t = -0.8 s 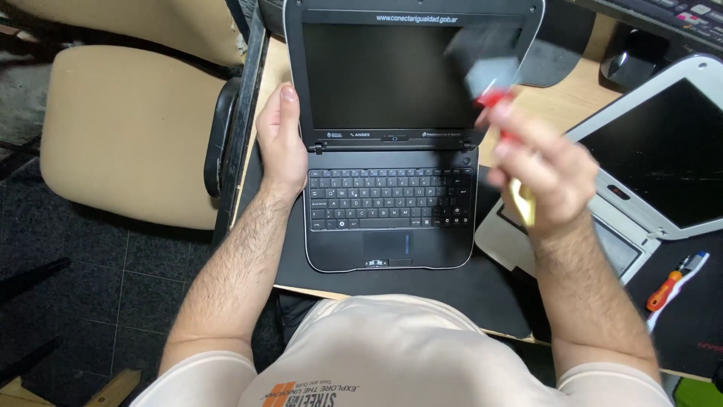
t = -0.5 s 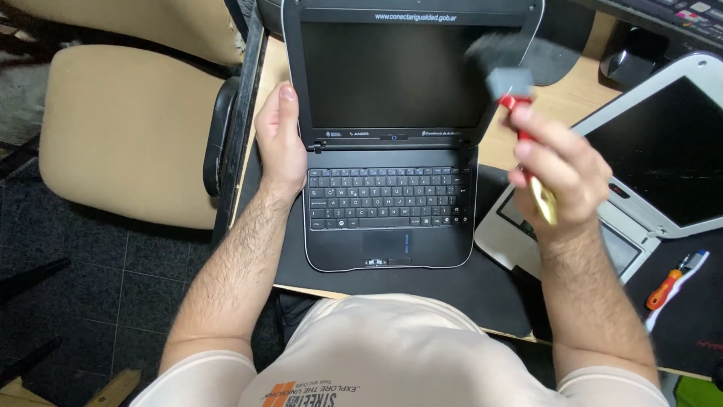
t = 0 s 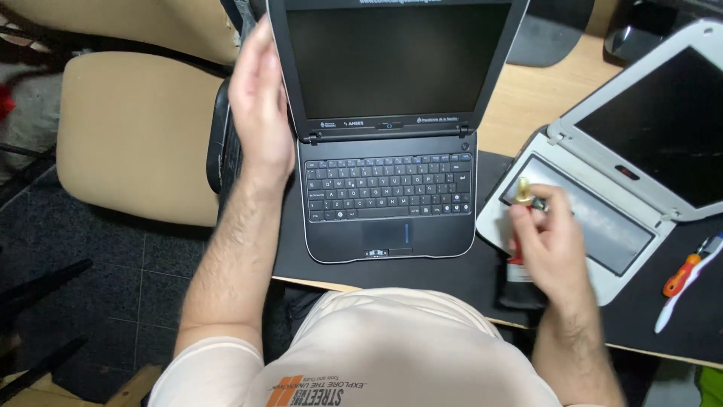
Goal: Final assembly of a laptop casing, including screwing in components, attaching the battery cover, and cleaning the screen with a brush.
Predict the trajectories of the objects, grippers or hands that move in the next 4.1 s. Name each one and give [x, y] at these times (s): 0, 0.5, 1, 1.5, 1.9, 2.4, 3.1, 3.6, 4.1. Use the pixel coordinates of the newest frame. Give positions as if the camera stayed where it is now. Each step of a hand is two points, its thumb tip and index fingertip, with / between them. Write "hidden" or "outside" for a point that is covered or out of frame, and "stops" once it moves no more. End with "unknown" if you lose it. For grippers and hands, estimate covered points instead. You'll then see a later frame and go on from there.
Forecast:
red-handled paintbrush: [521, 246] [679, 278] [683, 266] stops
netbook with white stickered lid and black keyboard: [387, 133] [411, 147] [415, 202] [397, 198] [405, 193] [399, 194] [400, 187] [389, 174] [381, 169]
netbook with dark lid and no keyboard: [619, 176] [619, 176] [619, 176] [619, 176] [619, 176] [597, 186] [563, 216] [532, 211] [529, 211]
left hand: [271, 56]/[266, 25] [251, 36]/[276, 45] [325, 261]/[330, 229] [346, 255]/[354, 230] [401, 233]/[409, 222] [493, 249]/[486, 182] [468, 261]/[475, 181] [433, 267]/[468, 189] [427, 257]/[464, 182]
right hand: [520, 209]/[523, 200] [679, 258]/[710, 258] [599, 243]/[623, 223] [456, 268]/[475, 235] [545, 231]/[569, 211] outside [540, 285]/[591, 220] [526, 286]/[557, 196] [517, 286]/[549, 197]

